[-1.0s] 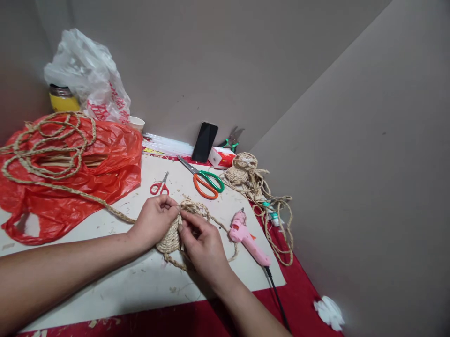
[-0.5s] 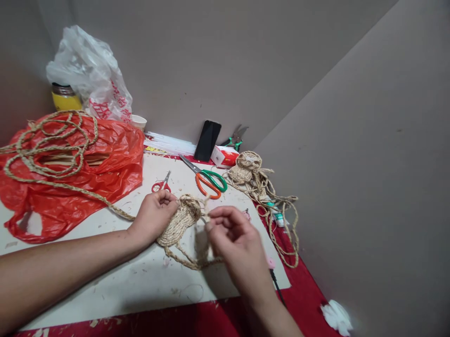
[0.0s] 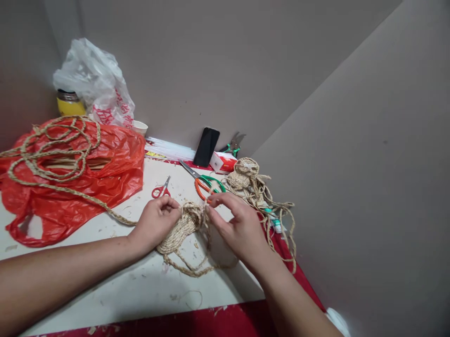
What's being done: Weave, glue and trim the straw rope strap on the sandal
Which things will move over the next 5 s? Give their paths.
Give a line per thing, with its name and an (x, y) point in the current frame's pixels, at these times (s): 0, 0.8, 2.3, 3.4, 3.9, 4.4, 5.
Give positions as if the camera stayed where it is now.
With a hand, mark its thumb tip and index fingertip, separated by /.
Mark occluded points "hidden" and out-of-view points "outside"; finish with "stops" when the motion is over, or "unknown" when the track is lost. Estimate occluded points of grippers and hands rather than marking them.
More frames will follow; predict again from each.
woven straw sandal: (181, 229) (182, 234) (181, 238) (181, 233) stops
long braided straw rope: (192, 273) (199, 267) (175, 262) (177, 261) (178, 263) (180, 264) (183, 266)
left hand: (183, 211)/(180, 211) (184, 215)/(184, 214) (200, 210)/(192, 214) (195, 205)/(188, 206) (193, 210)/(192, 212) (198, 208)/(187, 210) (198, 213)/(192, 211)
right hand: (212, 208)/(211, 210) (195, 209)/(191, 215) (203, 216)/(197, 219) (209, 198)/(202, 200) (193, 206)/(192, 211) (198, 208)/(195, 211) (204, 212)/(196, 211)

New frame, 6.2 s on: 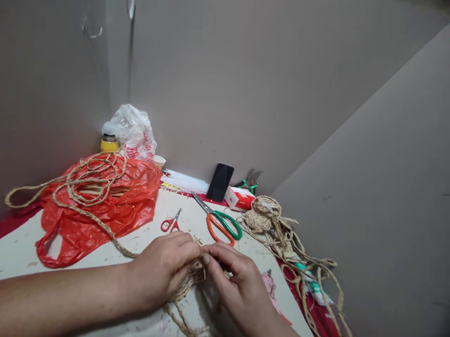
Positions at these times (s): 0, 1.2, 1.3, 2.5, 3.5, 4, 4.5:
woven straw sandal: (190, 279) (179, 281) (177, 282) (182, 273) (187, 273) stops
long braided straw rope: (188, 330) (196, 333) (197, 333) (202, 333) (205, 335) (204, 331) (196, 320)
left hand: (192, 260)/(197, 272) (208, 258)/(196, 255) (208, 260)/(198, 260) (203, 247)/(194, 246) (182, 265)/(204, 262) (180, 264)/(201, 266) (178, 265)/(199, 265)
right hand: (204, 257)/(195, 261) (213, 265)/(204, 264) (214, 271)/(203, 268) (235, 244)/(228, 234) (287, 213)/(275, 201) (280, 215)/(275, 202) (278, 217)/(273, 214)

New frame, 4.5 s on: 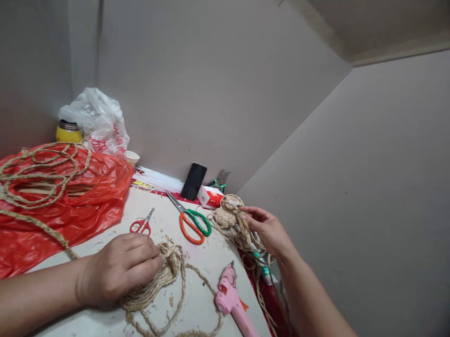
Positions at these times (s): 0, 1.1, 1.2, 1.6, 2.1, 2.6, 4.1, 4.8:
woven straw sandal: (157, 279) (156, 273) (156, 273) (150, 290) (165, 276) (168, 278) (167, 267) (151, 280)
long braided straw rope: (162, 330) outside stops
left hand: (146, 271)/(168, 269) (155, 255)/(168, 249) (158, 246)/(168, 241) (179, 277)/(168, 269) (168, 270)/(171, 271) (165, 277)/(162, 276) (165, 268)/(170, 276) (150, 258)/(150, 260)
right hand: (242, 214)/(239, 211) (192, 264)/(187, 272) (193, 264)/(188, 273) (183, 275)/(178, 281) (180, 270)/(177, 274) (180, 278)/(174, 290) (172, 267)/(174, 268) (181, 259)/(180, 270)

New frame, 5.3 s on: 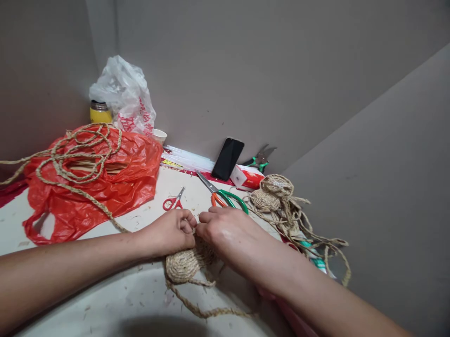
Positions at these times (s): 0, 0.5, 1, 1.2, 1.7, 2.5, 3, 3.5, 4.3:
woven straw sandal: (187, 260) (188, 263) (191, 264) (192, 263) (191, 266) (188, 230) (184, 224) (181, 222) (181, 229)
long braided straw rope: (204, 314) (207, 313) (207, 311) (209, 311) (209, 310) (195, 306) (216, 250) (212, 320) outside
left hand: (189, 243)/(194, 232) (196, 244)/(197, 242) (196, 247)/(198, 248) (200, 245)/(200, 247) (203, 246)/(201, 250) (195, 209)/(192, 213) (189, 200)/(185, 203) (183, 202)/(178, 199) (184, 209)/(180, 204)
right hand: (208, 227)/(205, 242) (204, 234)/(197, 235) (206, 237)/(202, 243) (207, 232)/(202, 235) (202, 234)/(200, 238) (222, 245)/(207, 235) (263, 232)/(257, 217) (326, 248)/(317, 222) (219, 274)/(213, 279)

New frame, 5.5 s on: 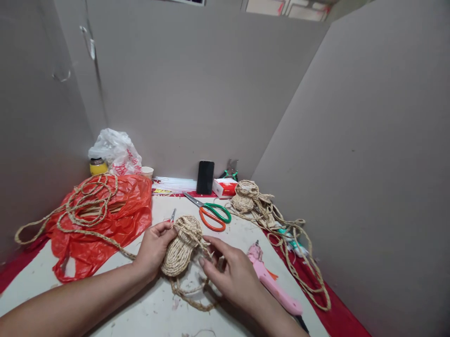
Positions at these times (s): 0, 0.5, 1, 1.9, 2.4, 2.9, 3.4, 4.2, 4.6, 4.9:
woven straw sandal: (181, 246) (187, 278) (189, 281) (189, 281) (189, 280) (193, 271) (194, 272) (192, 274) stops
left hand: (182, 230)/(178, 233) (196, 256)/(196, 260) (198, 265)/(202, 261) (198, 258)/(199, 262) (198, 257)/(197, 262) (196, 252)/(194, 258) stops
right hand: (205, 259)/(201, 241) (203, 262)/(193, 251) (205, 257)/(197, 253) (206, 260)/(200, 257) (207, 259)/(203, 261) (215, 252)/(212, 253) (209, 252)/(207, 255) stops

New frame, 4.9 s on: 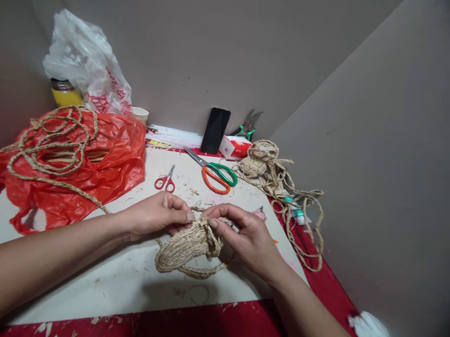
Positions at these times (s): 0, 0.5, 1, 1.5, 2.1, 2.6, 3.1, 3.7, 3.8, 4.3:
long braided straw rope: (202, 273) (209, 269) (193, 274) (220, 215) (218, 214) (220, 217) (225, 214) stops
left hand: (201, 219)/(193, 225) (194, 219)/(188, 221) (191, 218)/(187, 218) (187, 217)/(184, 217) (188, 219)/(183, 221) (184, 217)/(182, 217) (184, 220)/(185, 219) (185, 223)/(185, 218) (184, 223)/(186, 219) (184, 227)/(189, 224)
right hand: (211, 220)/(208, 222) (232, 212)/(228, 213) (202, 231)/(194, 230) (191, 245)/(180, 248) (190, 246)/(178, 247) (202, 228)/(198, 229) (203, 228)/(195, 221) (205, 226)/(199, 229) (205, 226)/(199, 229) (197, 229)/(190, 236)

